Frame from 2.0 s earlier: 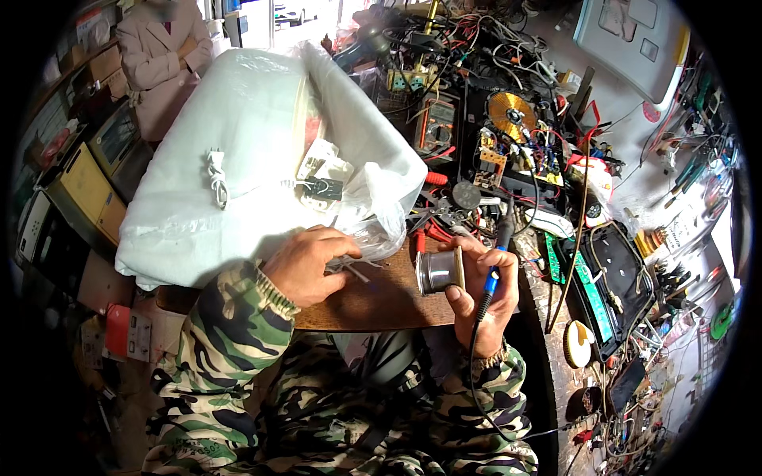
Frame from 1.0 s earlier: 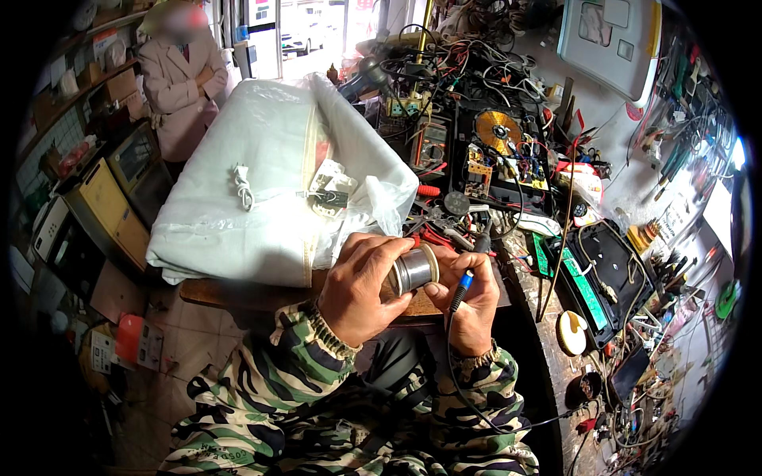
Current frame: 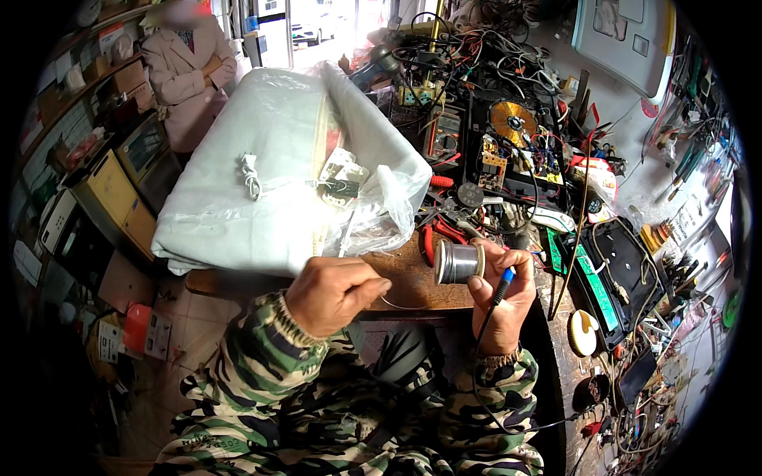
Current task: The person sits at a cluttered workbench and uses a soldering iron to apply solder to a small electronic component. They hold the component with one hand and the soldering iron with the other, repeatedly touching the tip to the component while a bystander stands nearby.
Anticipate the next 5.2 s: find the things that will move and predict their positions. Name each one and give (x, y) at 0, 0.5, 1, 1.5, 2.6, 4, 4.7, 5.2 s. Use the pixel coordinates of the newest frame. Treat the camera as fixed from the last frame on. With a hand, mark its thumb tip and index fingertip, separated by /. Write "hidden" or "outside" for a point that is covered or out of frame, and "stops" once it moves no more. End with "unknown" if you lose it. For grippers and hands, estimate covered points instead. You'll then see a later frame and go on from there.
soldering iron with blue and black handle: (516, 253) (541, 258) (532, 249) (488, 258) (409, 327) (444, 263) (430, 237) (434, 229)
spool of solder wire: (458, 263) (494, 278) (492, 301) (432, 282) (437, 250) stops
white power cord with blue wire end: (346, 236) (346, 236) (346, 236) (346, 236) (346, 236) (351, 233) (366, 242) (368, 132)
left hand: (382, 280)/(370, 288) (215, 203)/(233, 223) (125, 218)/(142, 226) (102, 251)/(114, 253) (353, 366)/(384, 377) (354, 285)/(346, 285) (352, 261)/(353, 277) (373, 174)/(377, 173)
right hand: (472, 280)/(504, 261) (511, 298)/(536, 273) (512, 323)/(533, 282) (439, 298)/(454, 278) (364, 378)/(375, 373) (395, 302)/(408, 306) (399, 287)/(397, 273) (390, 267)/(399, 261)

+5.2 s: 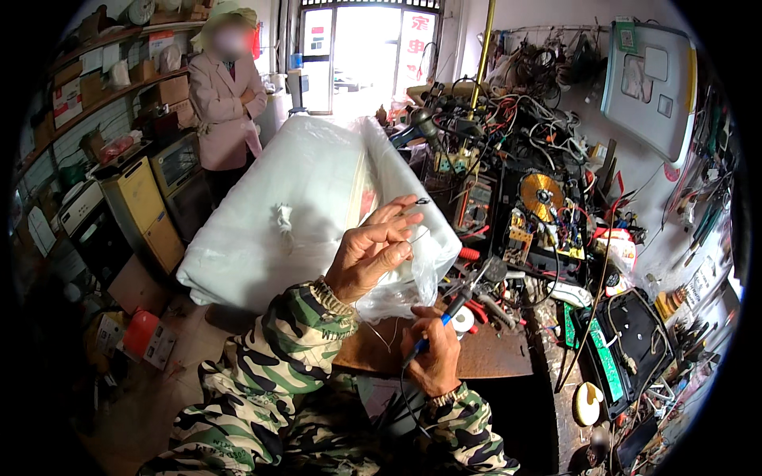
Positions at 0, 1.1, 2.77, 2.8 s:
soldering iron with blue and black handle: (458, 302) (489, 213) (472, 236) (473, 237)
white power cord with blue wire end: (408, 208) (412, 201) (389, 209) (390, 209)
left hand: (409, 250)/(413, 249) (397, 218)/(404, 230) (398, 232)/(394, 231) (399, 232)/(395, 231)
right hand: (411, 334)/(421, 330) (541, 233)/(508, 216) (502, 236)/(484, 233) (502, 237)/(485, 233)

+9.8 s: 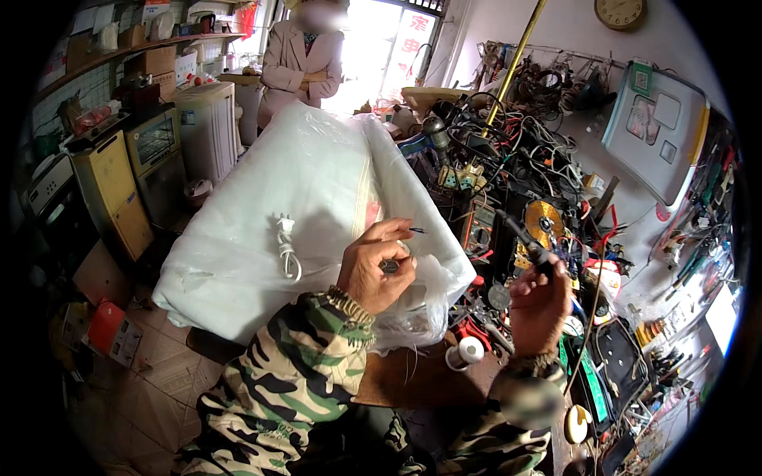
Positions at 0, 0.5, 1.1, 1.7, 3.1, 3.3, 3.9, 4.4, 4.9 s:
soldering iron with blue and black handle: (539, 256) (468, 304) (466, 250) (428, 252) stops
white power cord with blue wire end: (406, 230) (383, 216) (366, 221) (353, 223) stops
left hand: (407, 262)/(404, 260) (375, 239)/(389, 228) (361, 236)/(371, 220) (352, 235)/(358, 221) (359, 240)/(365, 227) stops
right hand: (566, 267)/(549, 256) (499, 302)/(476, 299) (495, 245)/(471, 241) (459, 256)/(433, 245) (454, 258)/(428, 246) stops

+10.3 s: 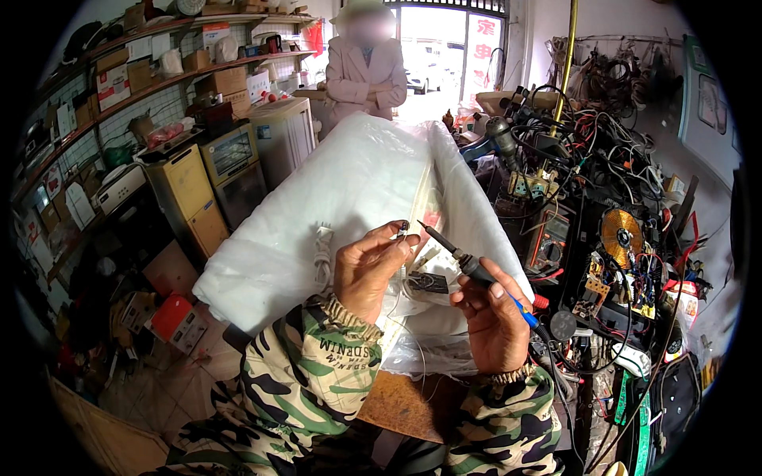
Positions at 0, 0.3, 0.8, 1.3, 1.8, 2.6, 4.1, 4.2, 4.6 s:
soldering iron with blue and black handle: (475, 269) (471, 270) (470, 270) (470, 271) (469, 272) (469, 272) (493, 264) (486, 267) hidden
left hand: (402, 248)/(406, 229) (400, 246)/(405, 230) (404, 250)/(408, 230) (404, 249)/(408, 230) (404, 248)/(409, 229) (403, 249)/(408, 229) (406, 242)/(414, 239) (408, 240)/(415, 239) (424, 245)/(431, 236)

